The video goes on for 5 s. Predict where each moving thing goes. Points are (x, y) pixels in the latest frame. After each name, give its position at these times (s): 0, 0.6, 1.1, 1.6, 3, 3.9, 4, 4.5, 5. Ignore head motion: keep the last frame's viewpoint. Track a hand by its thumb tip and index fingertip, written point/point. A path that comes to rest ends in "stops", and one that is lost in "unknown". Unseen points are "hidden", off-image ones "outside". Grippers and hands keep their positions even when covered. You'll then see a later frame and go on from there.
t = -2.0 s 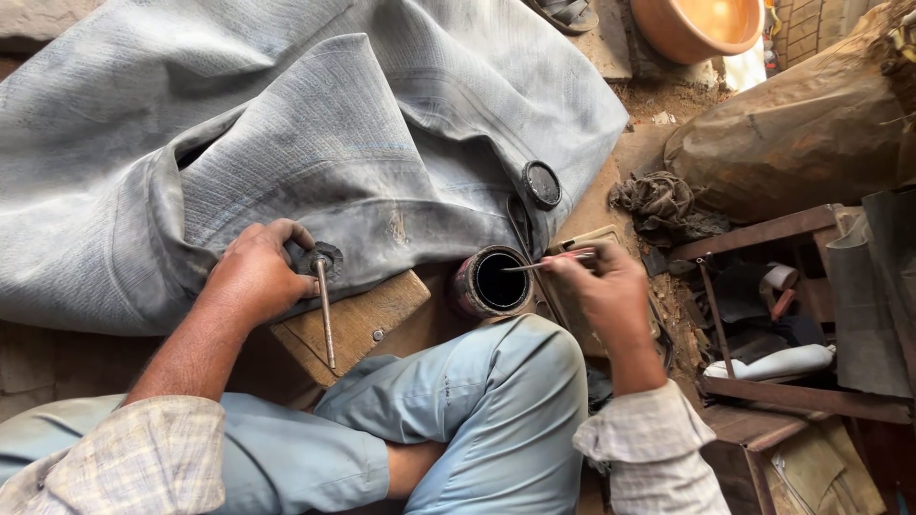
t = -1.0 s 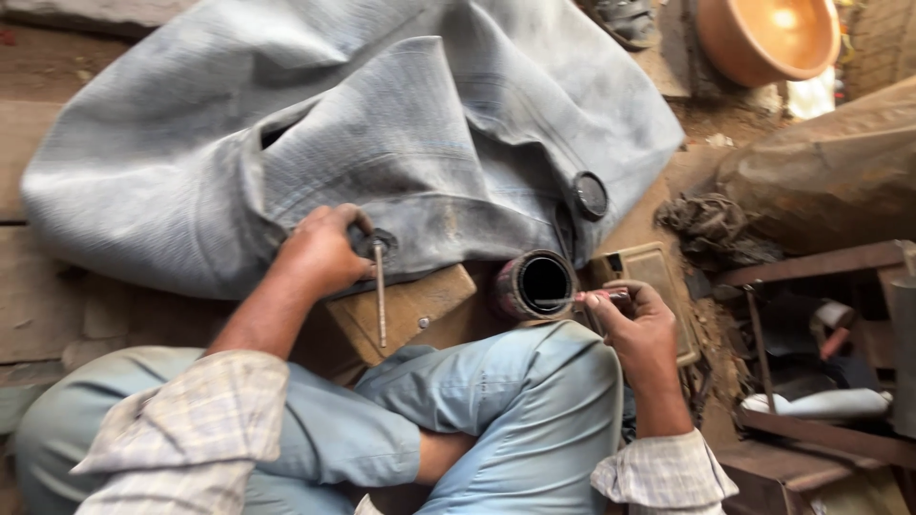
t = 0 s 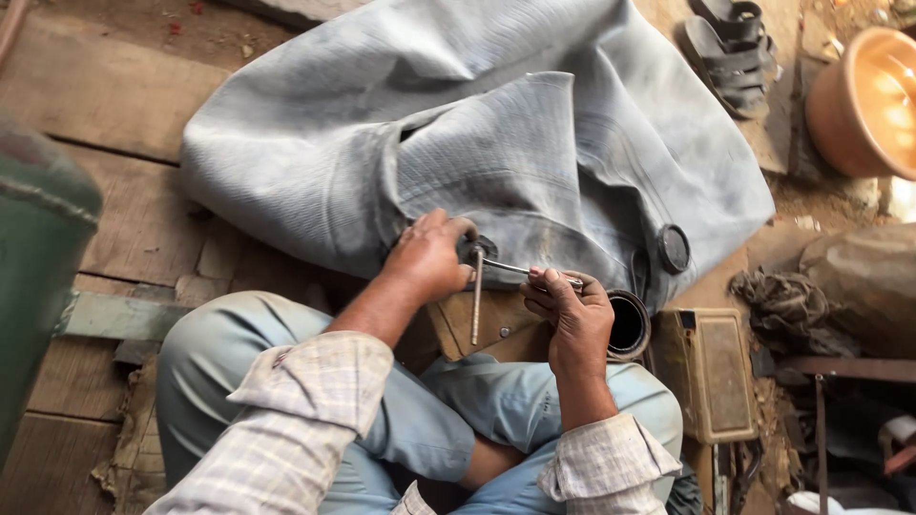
thin screwdriver with red handle: (532, 272) (532, 269) (538, 266) (541, 264) (514, 240) (468, 202) stops
right hand: (554, 273)/(555, 273) (554, 271)/(557, 271) (557, 267)/(566, 264) (552, 268)/(567, 257) (524, 230)/(547, 204) (465, 193)/(454, 151) (465, 195)/(453, 154) (465, 192)/(458, 151) (464, 195)/(450, 152)

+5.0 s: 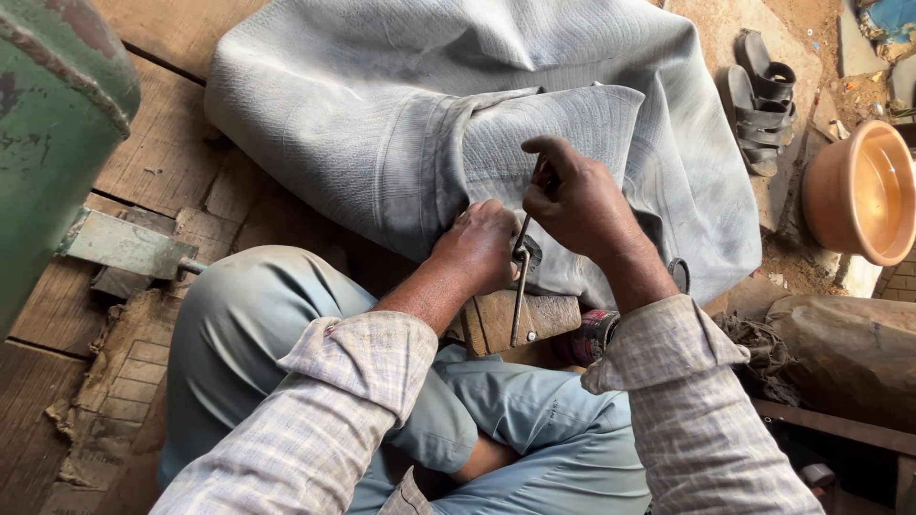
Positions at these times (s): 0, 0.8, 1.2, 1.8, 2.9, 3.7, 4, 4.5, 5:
thin screwdriver with red handle: (530, 209) (537, 206) (556, 215) (569, 224) (572, 233) (576, 274) (579, 278) (581, 276) (572, 286)
right hand: (529, 197)/(525, 148) (541, 190)/(544, 154) (568, 193)/(580, 172) (589, 216)/(601, 196) (591, 233)/(600, 211) (590, 281)/(606, 268) (591, 285)/(606, 272) (590, 283)/(606, 268) (582, 294)/(594, 281)

